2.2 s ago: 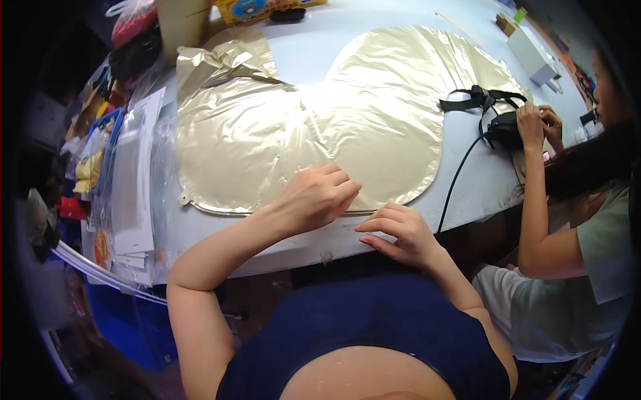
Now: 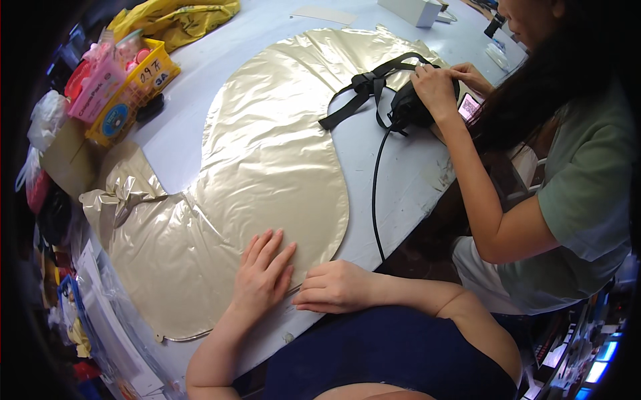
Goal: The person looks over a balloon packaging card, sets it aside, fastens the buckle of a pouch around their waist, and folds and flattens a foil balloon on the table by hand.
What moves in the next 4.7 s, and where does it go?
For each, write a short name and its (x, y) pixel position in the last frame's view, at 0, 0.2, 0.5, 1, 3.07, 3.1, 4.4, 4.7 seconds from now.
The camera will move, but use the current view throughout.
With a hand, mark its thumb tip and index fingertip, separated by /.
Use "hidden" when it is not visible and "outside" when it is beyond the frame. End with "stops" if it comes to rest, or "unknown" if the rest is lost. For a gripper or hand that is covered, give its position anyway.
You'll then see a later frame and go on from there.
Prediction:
black waist pouch with buckle strap: (414, 103) (414, 103) (414, 103) (414, 103) (414, 103) (414, 103) (414, 103) (464, 152)
left hand: (289, 267)/(292, 244) (288, 268)/(291, 245) (288, 267)/(291, 244) (288, 268)/(291, 244) (291, 267)/(294, 244) (291, 267)/(294, 244) (332, 188)/(332, 153) (435, 129)/(430, 70)
right hand: (303, 308)/(304, 301) (302, 309)/(304, 302) (301, 309)/(305, 301) (301, 309)/(305, 301) (301, 306)/(300, 300) (301, 306)/(300, 300) (400, 225)/(412, 223) (449, 243)/(502, 244)

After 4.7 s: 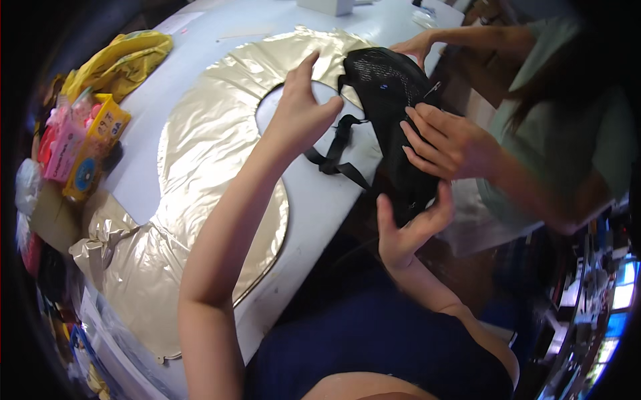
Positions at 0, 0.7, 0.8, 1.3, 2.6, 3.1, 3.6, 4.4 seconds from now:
black waist pouch with buckle strap: (396, 115) (447, 166) (415, 191) (349, 271) (344, 266) (339, 257) (338, 261) (335, 267)
left hand: (339, 98)/(321, 49) (441, 206)/(443, 140) (422, 277)/(415, 222) (332, 322)/(322, 320) (326, 301)/(320, 283) (323, 313)/(313, 300) (318, 307)/(317, 310) (321, 316)/(319, 315)
right hand: (385, 199)/(443, 184) (501, 239)/(506, 211) (495, 245)/(496, 215) (379, 261)/(370, 250) (363, 337)/(355, 326) (337, 302)/(325, 295) (329, 310)/(321, 298) (336, 317)/(330, 307)

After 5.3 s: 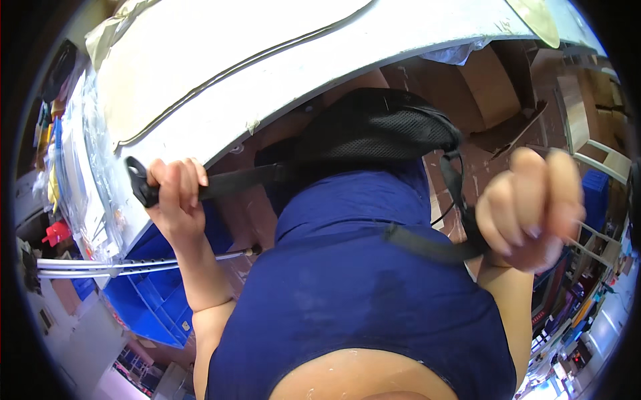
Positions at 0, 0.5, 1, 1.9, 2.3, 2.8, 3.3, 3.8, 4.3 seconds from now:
black waist pouch with buckle strap: (373, 130) (349, 141) (349, 152) (384, 146) (389, 162) (328, 194) (289, 184) (278, 189) (279, 199)
left hand: (170, 163)/(175, 194) (149, 165)/(177, 157) (311, 149)/(338, 158) (308, 155)/(339, 164) (238, 133)/(293, 138) (273, 154)/(262, 29) (207, 96)/(241, 53) (176, 140)/(184, 111) (188, 142)/(203, 111)

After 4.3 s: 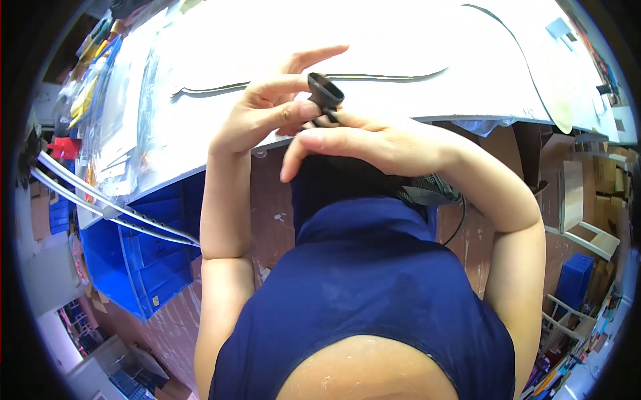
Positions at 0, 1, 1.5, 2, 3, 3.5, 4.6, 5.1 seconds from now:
black waist pouch with buckle strap: (371, 182) (431, 165) (459, 217) (458, 222) hidden hidden (477, 139) (321, 190)
left hand: (306, 108)/(326, 92) (431, 164)/(416, 139) (460, 218)/(465, 202) (416, 207)/(426, 194) (291, 227)/(295, 225) (286, 242)/(289, 240) (282, 156)/(290, 155) (326, 162)/(326, 161)
right hand: (305, 141)/(300, 173) (606, 221)/(569, 200) (607, 332)/(566, 318) (525, 245)/(510, 273) (437, 298)/(428, 302) (448, 280)/(440, 278) (473, 154)/(476, 118) (388, 184)/(380, 168)

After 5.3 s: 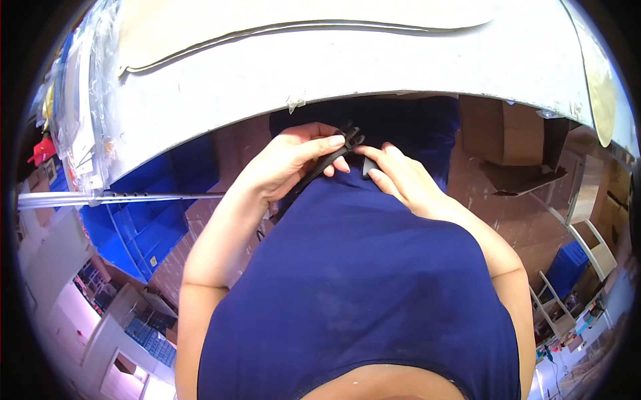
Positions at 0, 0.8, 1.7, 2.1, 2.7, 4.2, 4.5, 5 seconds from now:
black waist pouch with buckle strap: (346, 145) (269, 189) (364, 148) (358, 154) (364, 141) (357, 169) (352, 170) (350, 168)
left hand: (336, 135)/(339, 134) (250, 118)/(247, 117) (369, 159)/(373, 122) (362, 169)/(355, 129) (323, 150)/(334, 128) (336, 177)/(327, 174) (329, 185)/(317, 183) (330, 169)/(315, 173)
right hand: (372, 174)/(362, 147) (383, 144)/(379, 113) (363, 148)/(369, 142) (357, 144)/(360, 150) (376, 129)/(379, 135) (358, 171)/(346, 147) (359, 169)/(346, 141) (358, 175)/(344, 144)

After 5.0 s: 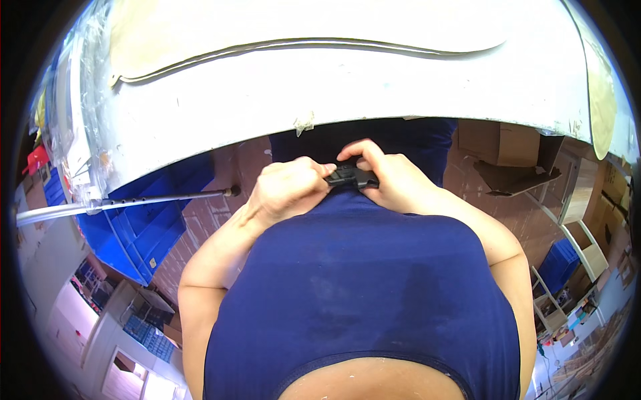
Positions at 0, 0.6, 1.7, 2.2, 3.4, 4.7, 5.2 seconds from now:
left hand: (332, 182)/(319, 187) (330, 197)/(318, 199) (348, 199)/(341, 180) (274, 202)/(275, 212) (261, 209)/(253, 214) (585, 153)/(587, 148) (589, 137)/(587, 135)
right hand: (359, 185)/(346, 156) (362, 180)/(353, 153) (371, 187)/(361, 156) (439, 218)/(436, 219) (489, 186)/(479, 183) (575, 172)/(580, 169) (575, 152)/(576, 146)

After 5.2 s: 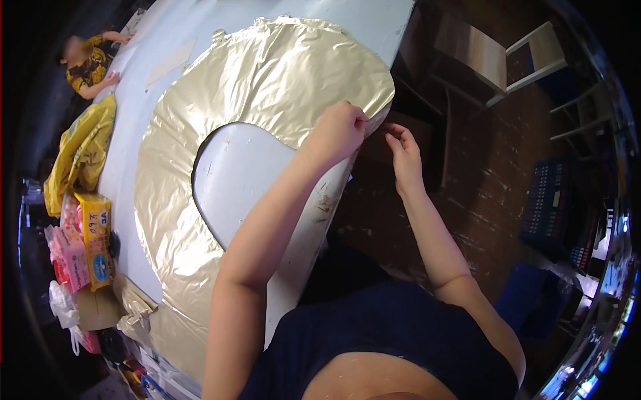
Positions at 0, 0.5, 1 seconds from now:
gold foil number balloon: (166, 175) (165, 181) (166, 190)
right hand: (387, 134)/(384, 125) (388, 103)/(383, 106) (384, 104)/(398, 94)

